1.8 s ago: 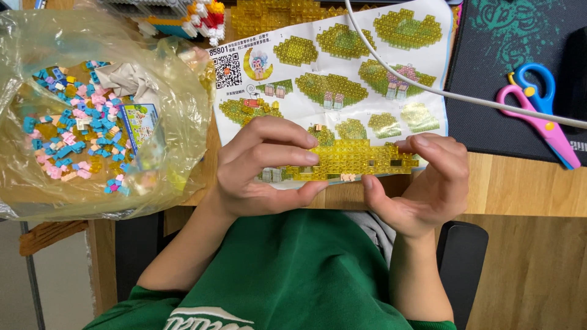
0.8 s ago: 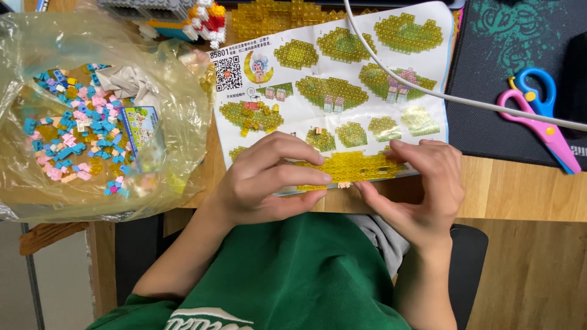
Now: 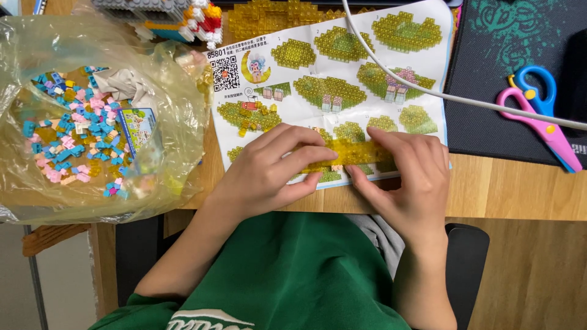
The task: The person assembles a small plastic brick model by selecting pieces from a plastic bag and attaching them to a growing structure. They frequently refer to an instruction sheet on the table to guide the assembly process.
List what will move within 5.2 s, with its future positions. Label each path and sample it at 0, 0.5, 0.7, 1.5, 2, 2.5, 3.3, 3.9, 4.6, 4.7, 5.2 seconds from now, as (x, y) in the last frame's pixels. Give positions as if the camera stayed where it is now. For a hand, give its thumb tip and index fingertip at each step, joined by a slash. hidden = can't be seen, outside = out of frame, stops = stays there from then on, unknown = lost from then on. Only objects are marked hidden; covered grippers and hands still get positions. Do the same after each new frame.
translucent yellow brick assembly: (345, 153) (332, 150) (332, 147) (322, 142) (315, 139) stops
yellow plastic bag of bricks: (99, 123) (99, 123) (99, 123) (99, 123) (99, 123) (99, 123) (99, 123) (99, 123) (74, 110) (61, 112) outside
tiny translucent yellow brick: hidden hidden hidden hidden (254, 117) (241, 126) (221, 177) hidden hidden hidden hidden
left hand: (320, 165)/(330, 154) (289, 189)/(297, 180) (216, 205)/(219, 197) (225, 154)/(224, 149) (232, 136)/(226, 126) (216, 153)/(206, 153) (223, 186)/(220, 167) outside outside outside outside
right hand: (351, 162)/(372, 133) (346, 162)/(362, 134) (346, 162)/(360, 134) (268, 122)/(263, 102) (256, 119)/(255, 108) (242, 122)/(250, 116) (223, 177)/(231, 168) (251, 101)/(250, 81) (68, 105)/(64, 94) (68, 102)/(66, 94) (56, 103)/(58, 98)

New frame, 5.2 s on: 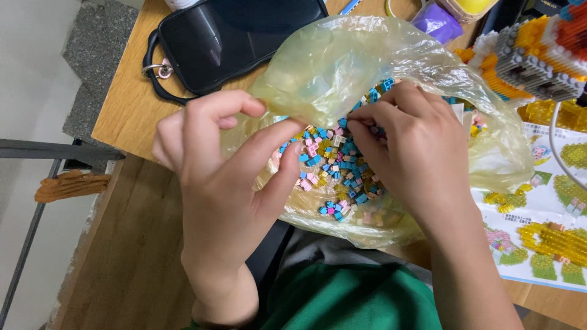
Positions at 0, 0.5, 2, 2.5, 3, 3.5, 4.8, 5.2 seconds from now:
yellow plastic bag of bricks: (367, 134) (385, 126) (385, 126) (385, 126) (385, 126) (390, 126) (387, 131) (381, 131)
tiny translucent yellow brick: hidden hidden (349, 106) (359, 165) (358, 161) hidden hidden hidden
left hand: (293, 138)/(300, 129) (351, 158)/(349, 155) (317, 130)/(327, 121) (352, 161)/(355, 160) (354, 160)/(350, 158) (337, 139)/(339, 124) (355, 146)/(360, 146) (339, 159)/(335, 162)
right hand: (354, 120)/(357, 116) (361, 168)/(363, 155) (354, 104)/(353, 100) (364, 167)/(373, 146) (364, 164)/(365, 150) (403, 98)/(392, 93) (370, 148)/(355, 143) (365, 67)/(387, 83)

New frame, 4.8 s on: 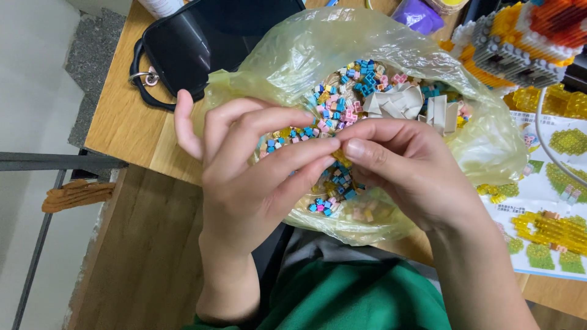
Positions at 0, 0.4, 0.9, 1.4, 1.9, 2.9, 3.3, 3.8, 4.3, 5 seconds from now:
tiny translucent yellow brick: hidden hidden (337, 108) (344, 165) hidden hidden hidden hidden hidden hidden
left hand: (332, 146)/(337, 145) (323, 159)/(318, 161) (324, 153)/(322, 130) (330, 165)/(350, 155) (331, 149)/(322, 143) (314, 143)/(315, 132) (310, 135)/(310, 123) (314, 132)/(316, 125) (318, 138)/(317, 131) (321, 144)/(322, 128)
right hand: (351, 146)/(337, 142) (348, 66)/(371, 81) (340, 102)/(344, 100) (344, 164)/(368, 150) (372, 135)/(374, 123) (362, 72)/(390, 76) (376, 68)/(383, 50) (368, 73)/(385, 88) (349, 69)/(361, 36) (379, 63)/(357, 59)

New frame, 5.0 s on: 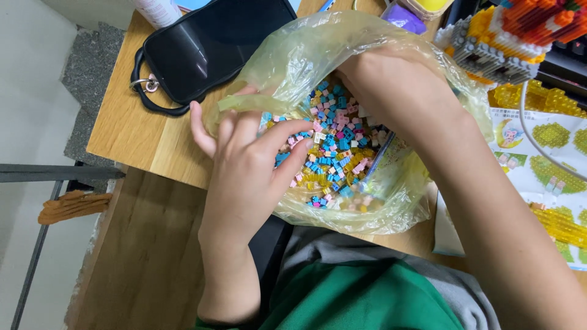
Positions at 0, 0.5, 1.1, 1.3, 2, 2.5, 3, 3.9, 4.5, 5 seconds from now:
translucent yellow brick assembly: (560, 226) (560, 226) (560, 226) (560, 226) (560, 226) (560, 226) (560, 226) (560, 226) (560, 226) (556, 241)
yellow plastic bag of bricks: (353, 123) (404, 181) stops
tiny translucent yellow brick: hidden (345, 117) (349, 125) (348, 126) (343, 144) (347, 144) (461, 250) outside (580, 272) (579, 267)
left hand: (312, 144)/(312, 129) (333, 137)/(329, 126) (339, 145)/(343, 131) (330, 138)/(339, 132) (331, 138)/(333, 139) (333, 138)/(336, 138) (349, 146)/(348, 145) (329, 110)/(336, 96) outside (564, 256)/outside
right hand: (365, 68)/(345, 65) (355, 127)/(345, 101) (356, 134)/(342, 118) (359, 132)/(342, 121) (347, 152)/(353, 129) (349, 155)/(354, 128) (459, 255)/(467, 241) outside (569, 266)/outside (573, 260)/outside

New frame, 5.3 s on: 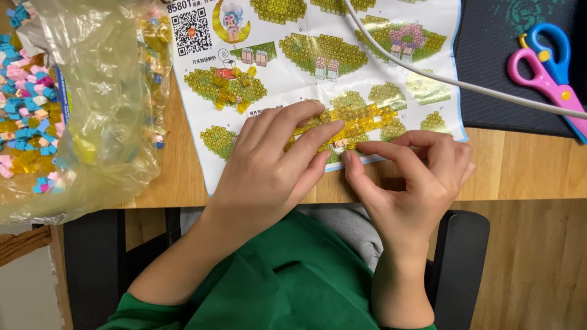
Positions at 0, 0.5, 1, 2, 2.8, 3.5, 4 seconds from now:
left hand: (324, 145)/(336, 124) (322, 145)/(333, 126) (322, 146)/(332, 128) (315, 147)/(337, 132) (318, 151)/(325, 141) (321, 147)/(319, 143) (319, 146)/(324, 140)

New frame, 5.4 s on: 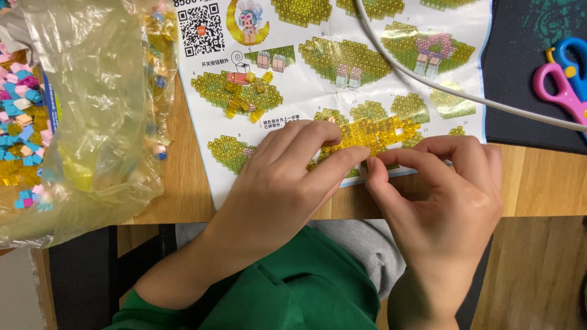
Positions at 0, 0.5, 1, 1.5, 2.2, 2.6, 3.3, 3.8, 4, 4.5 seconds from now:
left hand: (337, 163)/(361, 150) (347, 157)/(368, 147) (345, 164)/(360, 139) (346, 163)/(359, 147) (351, 166)/(360, 146) (343, 169)/(360, 153) (264, 239)/(275, 239) (246, 249)/(251, 242) (311, 186)/(316, 157) (368, 166)/(354, 75)
right hand: (372, 152)/(382, 155) (375, 154)/(384, 150) (385, 158)/(382, 148) (417, 180)/(409, 149) (391, 180)/(378, 159) (369, 178)/(363, 165) (387, 177)/(388, 148) (387, 160)/(410, 123) (386, 156)/(408, 114) (390, 153)/(403, 107)

